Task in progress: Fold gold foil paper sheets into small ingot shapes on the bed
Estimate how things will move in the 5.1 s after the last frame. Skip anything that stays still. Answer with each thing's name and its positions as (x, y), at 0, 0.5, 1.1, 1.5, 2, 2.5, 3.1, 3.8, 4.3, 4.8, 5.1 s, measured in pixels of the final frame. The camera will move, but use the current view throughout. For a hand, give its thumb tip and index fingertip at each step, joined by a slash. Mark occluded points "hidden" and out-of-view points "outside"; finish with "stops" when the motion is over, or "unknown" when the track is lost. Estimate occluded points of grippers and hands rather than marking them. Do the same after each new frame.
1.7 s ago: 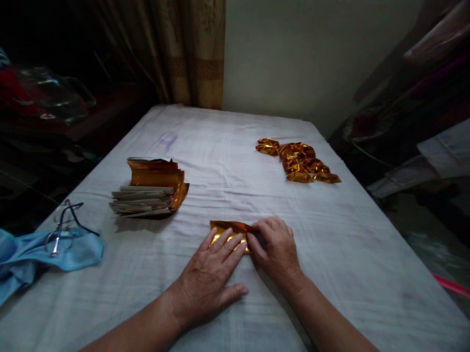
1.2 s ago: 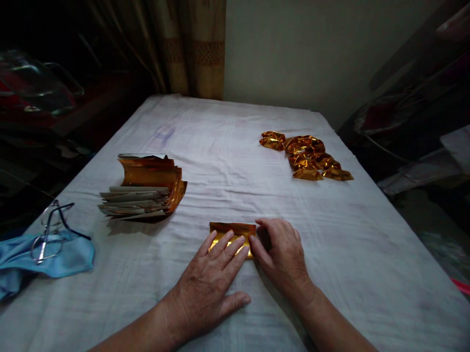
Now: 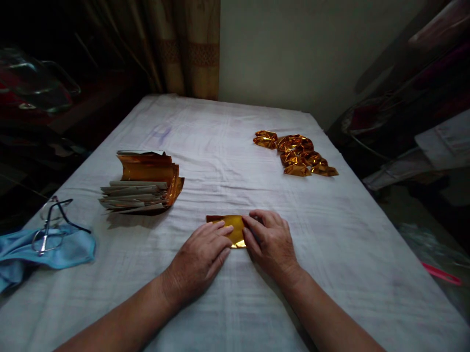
left hand: (227, 251)/(233, 247) (226, 248)/(227, 251) (222, 243)/(218, 249) (223, 243)/(220, 247) (222, 242)/(219, 247) (207, 242)/(206, 246) (232, 265)/(228, 231) (221, 266)/(223, 235) (216, 252)/(218, 242) (215, 249)/(212, 250) (214, 246)/(211, 246)
right hand: (248, 227)/(242, 217) (233, 240)/(237, 241) (249, 241)/(249, 239) (232, 251)/(228, 223) unknown

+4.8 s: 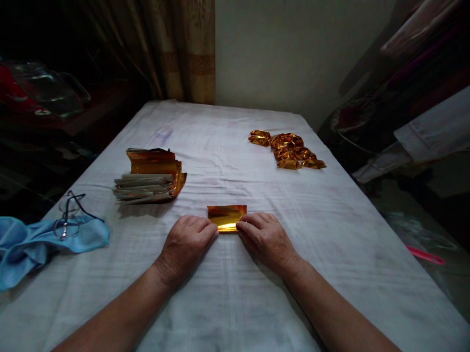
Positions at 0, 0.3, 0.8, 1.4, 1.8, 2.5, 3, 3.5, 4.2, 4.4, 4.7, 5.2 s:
left hand: (217, 232)/(214, 234) (216, 228)/(213, 231) (213, 224)/(208, 229) (213, 223)/(206, 226) (220, 231)/(226, 224) (239, 264)/(236, 231) (238, 263)/(235, 231) (216, 269)/(219, 238) (218, 262)/(220, 235) (221, 258)/(221, 235) (243, 254)/(237, 228) (217, 258)/(213, 234)
right hand: (239, 230)/(235, 227) (241, 225)/(239, 226) (244, 219)/(246, 224) (244, 220)/(247, 224) (244, 220)/(247, 219) (247, 218)/(247, 218) (238, 244)/(232, 222) (241, 246)/(238, 222) (230, 247)/(231, 221) (239, 245)/(241, 221) stops

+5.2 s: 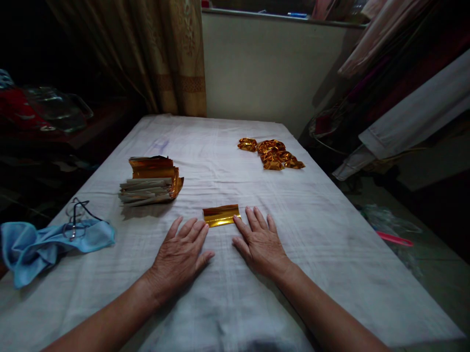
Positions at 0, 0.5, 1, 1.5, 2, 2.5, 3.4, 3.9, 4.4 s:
left hand: (214, 248)/(210, 229) (218, 244)/(212, 227) (213, 244)/(212, 228) (211, 240)/(212, 229) (205, 232)/(208, 224) (206, 224)/(205, 217) (212, 216)/(206, 206) (209, 228)/(215, 221) (223, 243)/(223, 227)
right hand: (232, 238)/(234, 217) (221, 244)/(219, 220) (236, 237)/(236, 217) (250, 225)/(254, 211) (238, 218)/(235, 207) (239, 218)/(237, 210) (237, 214)/(235, 211) (240, 215)/(237, 213) (241, 215)/(239, 211)

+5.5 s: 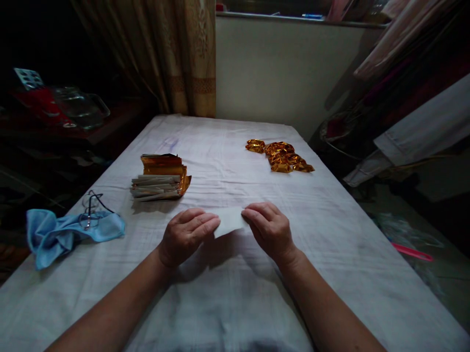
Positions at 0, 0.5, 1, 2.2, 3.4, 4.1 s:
gold foil paper sheet: (229, 220) (218, 236) (220, 227) stops
left hand: (211, 225)/(219, 223) (201, 248)/(208, 242) (209, 234)/(204, 238) (215, 257)/(222, 238) (213, 264)/(217, 237) (232, 254)/(229, 230)
right hand: (249, 215)/(239, 216) (237, 248)/(226, 240) (237, 233)/(236, 236) (237, 229)/(240, 234) (231, 254)/(229, 228) (228, 255)/(228, 226)

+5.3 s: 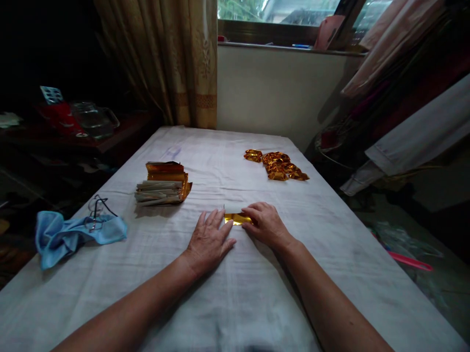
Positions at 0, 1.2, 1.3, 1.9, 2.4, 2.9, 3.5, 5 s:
gold foil paper sheet: (237, 215) (238, 215) (237, 215) (236, 213) (240, 212) (228, 221) (232, 223) (236, 221)
left hand: (234, 239)/(232, 224) (229, 233)/(230, 220) (230, 234)/(230, 220) (218, 220)/(223, 208) (224, 231)/(234, 222) (216, 221)/(224, 201) (222, 236)/(229, 226) (230, 228)/(235, 218)
right hand: (243, 223)/(240, 211) (238, 231)/(239, 219) (237, 232)/(240, 220) (237, 233)/(238, 218) (235, 236)/(241, 219) (240, 229)/(231, 223) (247, 232)/(233, 221) (250, 220)/(248, 225)

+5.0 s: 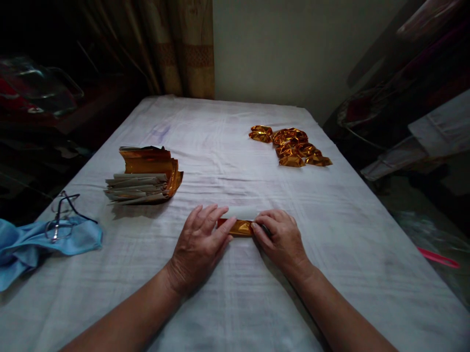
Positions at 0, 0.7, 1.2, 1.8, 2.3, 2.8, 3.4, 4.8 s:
gold foil paper sheet: (237, 225) (236, 222) (236, 222) (236, 222) (237, 221) (239, 223) (235, 224) (225, 217)
right hand: (255, 222)/(252, 227) (252, 222)/(254, 226) (253, 221)/(255, 227) (256, 220)/(256, 219) (248, 224)/(254, 224) (268, 229)/(263, 215) (241, 252)/(242, 222) (219, 250)/(220, 217)

